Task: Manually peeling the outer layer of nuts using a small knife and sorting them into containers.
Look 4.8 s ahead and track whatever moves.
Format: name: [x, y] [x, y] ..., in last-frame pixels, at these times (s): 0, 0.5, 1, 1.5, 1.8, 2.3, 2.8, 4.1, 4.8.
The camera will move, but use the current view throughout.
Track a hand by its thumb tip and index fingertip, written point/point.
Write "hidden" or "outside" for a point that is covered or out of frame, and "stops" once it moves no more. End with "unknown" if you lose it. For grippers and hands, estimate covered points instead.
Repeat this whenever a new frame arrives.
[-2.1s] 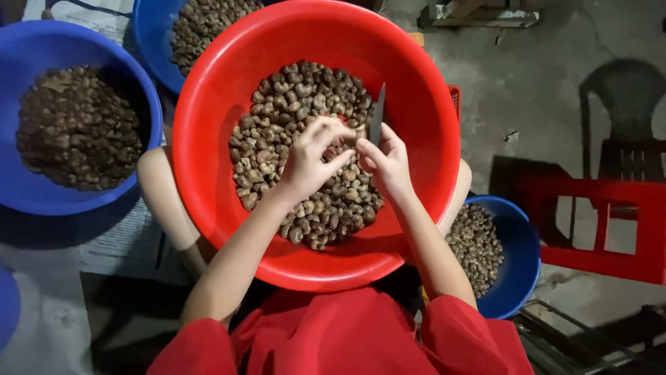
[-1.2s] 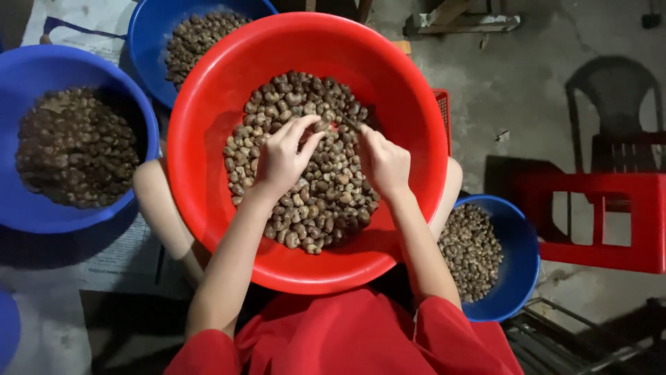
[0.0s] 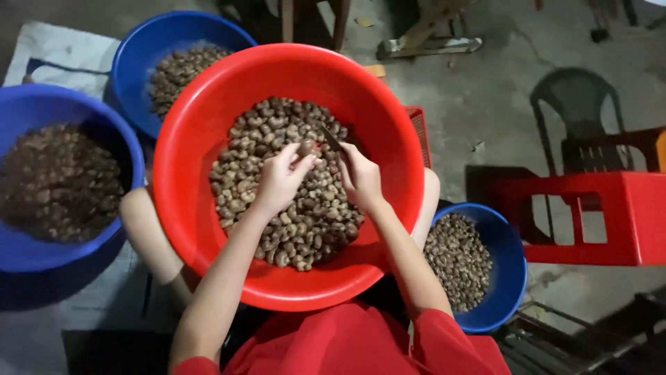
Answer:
small dark-bladed knife: [334, 143] [325, 151] [323, 150] [320, 153] [322, 150] [324, 148] [327, 149] [331, 146] [421, 143]
left hand: [314, 158]/[310, 146] [318, 161]/[310, 155] [313, 159]/[308, 156] [311, 160]/[310, 158] [313, 158]/[314, 163] [310, 158]/[313, 163] [311, 156]/[314, 159] [313, 164]/[306, 149] [290, 243]/[300, 244]
right hand: [340, 158]/[337, 146] [332, 162]/[329, 150] [332, 161]/[329, 150] [329, 165]/[328, 154] [331, 163]/[329, 153] [331, 161]/[331, 151] [331, 162]/[327, 154] [336, 157]/[331, 151] [406, 143]/[415, 137]

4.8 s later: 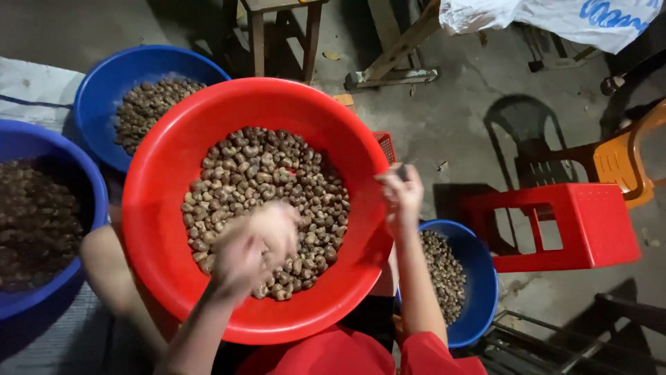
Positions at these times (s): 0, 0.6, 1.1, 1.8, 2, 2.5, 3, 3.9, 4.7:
small dark-bladed knife: [401, 174] [426, 176] [410, 166] [377, 145] [417, 140] [357, 139] [322, 148] [306, 162] [315, 158]
brown nut: hidden hidden hidden hidden hidden hidden [307, 163] [289, 155] [293, 166]
left hand: [279, 273]/[289, 274] [279, 194]/[285, 190] [279, 153]/[272, 150] [310, 210]/[309, 190] [283, 177]/[282, 171] [268, 142]/[270, 140] [305, 180]/[302, 158] [287, 163]/[292, 157] [295, 174]/[297, 166]
right hand: [388, 173]/[395, 169] [420, 170]/[420, 178] [546, 194]/[546, 185] [393, 132]/[375, 136] [436, 142]/[409, 134] [362, 137]/[348, 145] [314, 160]/[309, 155] [312, 171]/[306, 159] [322, 166]/[318, 158]

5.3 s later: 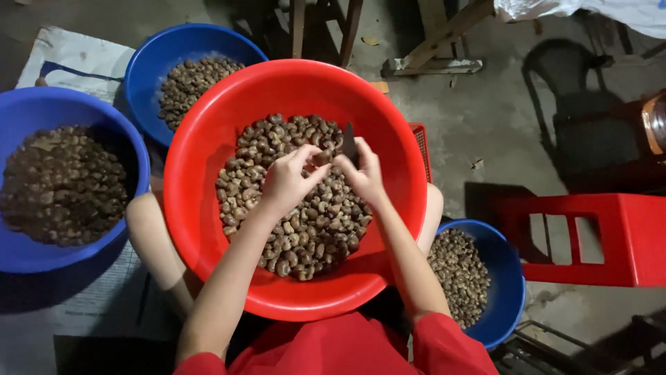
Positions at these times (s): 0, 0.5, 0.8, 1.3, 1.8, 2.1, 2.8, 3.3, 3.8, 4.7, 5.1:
small dark-bladed knife: [350, 146] [344, 145] [339, 146] [335, 142] [342, 135] [338, 133] [360, 136] [472, 161] [367, 127] [338, 146] [337, 150]
brown nut: [324, 158] [331, 154] [321, 155] [310, 135] [326, 149] [312, 144] [338, 159] hidden hidden hidden hidden
brown nut: hidden hidden hidden hidden hidden hidden hidden hidden [328, 142] [310, 144] [307, 143]
left hand: [325, 167]/[322, 155] [324, 157]/[327, 150] [316, 155]/[313, 146] [310, 146]/[301, 134] [326, 160]/[326, 143] [320, 154]/[316, 142] [343, 164]/[334, 154] [318, 161]/[310, 149] [328, 149]/[328, 134] [310, 153]/[306, 140] [307, 149]/[302, 138]
right hand: [334, 156]/[337, 148] [325, 166]/[337, 146] [327, 161]/[335, 144] [340, 154]/[338, 146] [334, 152]/[334, 149] [337, 150]/[334, 148] [340, 155]/[347, 146] [460, 157]/[464, 165] [354, 145]/[359, 139] [343, 159]/[340, 147] [342, 159]/[339, 148]

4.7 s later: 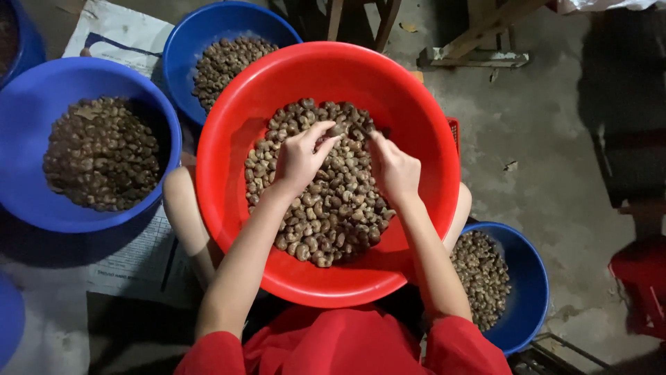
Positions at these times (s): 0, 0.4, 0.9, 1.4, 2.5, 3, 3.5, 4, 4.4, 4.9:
small dark-bladed knife: [367, 133] [366, 137] [375, 131] [371, 134] [382, 132] [368, 141] [366, 146] [373, 142] [363, 144] [368, 147]
brown nut: [338, 129] [335, 128] [353, 145] [349, 136] [360, 152] [348, 134] [356, 136] stops
left hand: [338, 139]/[335, 125] [335, 135]/[331, 122] [352, 156]/[351, 141] [352, 147]/[351, 141] [358, 162]/[358, 142] [345, 146]/[348, 135] [350, 147]/[351, 135] [347, 145]/[350, 134] stops

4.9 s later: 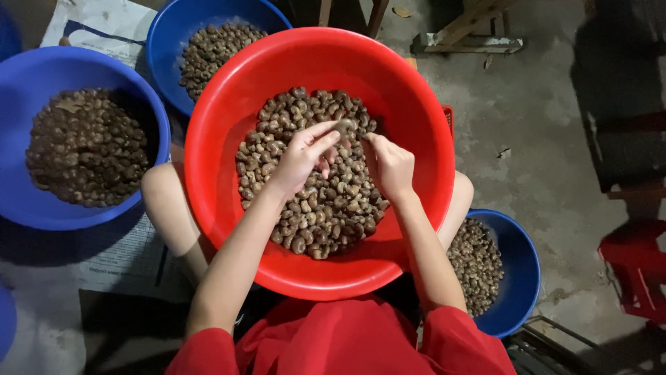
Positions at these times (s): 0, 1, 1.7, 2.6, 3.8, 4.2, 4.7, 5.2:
small dark-bladed knife: [362, 136] [514, 135] [478, 97] [360, 114] [365, 120] [369, 119] [343, 132] [352, 126]
brown nut: hidden hidden hidden [321, 117] [348, 142] [348, 140] [330, 130] [332, 128]
left hand: [340, 132]/[346, 121] [341, 149]/[339, 140] [353, 140]/[348, 134] [321, 126]/[317, 112] [338, 152]/[350, 134] [333, 140]/[341, 136] [329, 134]/[328, 126] [329, 134]/[329, 126]
right hand: [365, 140]/[365, 137] [485, 128]/[490, 132] [458, 107]/[460, 107] [365, 130]/[366, 127] [355, 137]/[355, 133] [354, 137]/[357, 131] [351, 142]/[350, 137] [359, 138]/[356, 132]

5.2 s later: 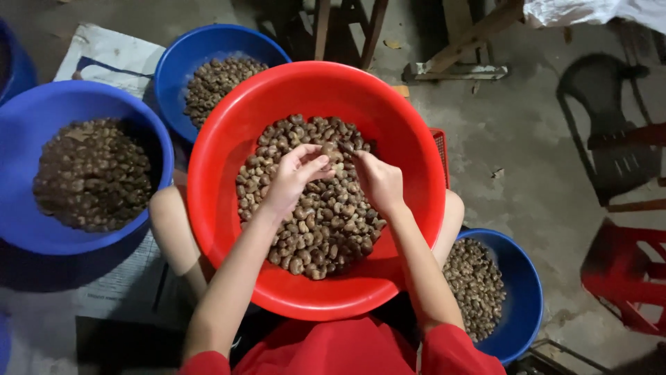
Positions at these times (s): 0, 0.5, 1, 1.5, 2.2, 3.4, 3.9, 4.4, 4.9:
small dark-bladed knife: [349, 150] [359, 147] [482, 148] [497, 134] [442, 126] [352, 149] [361, 141] [352, 161] [343, 159]
brown nut: hidden hidden hidden hidden hidden [324, 146] [345, 159] [326, 151] [324, 152]
left hand: [327, 158]/[327, 150] [336, 163]/[332, 152] [312, 160]/[303, 151] [366, 217]/[355, 193] [338, 145]/[342, 146] [323, 155]/[323, 146] [341, 173]/[343, 157] [325, 157]/[319, 144] [326, 158]/[322, 143]
right hand: [355, 161]/[353, 155] [358, 156]/[357, 155] [457, 146]/[462, 149] [480, 136]/[482, 138] [427, 126]/[429, 133] [356, 158]/[356, 152] [348, 159]/[351, 159] [358, 167]/[356, 159] [356, 171]/[355, 161]

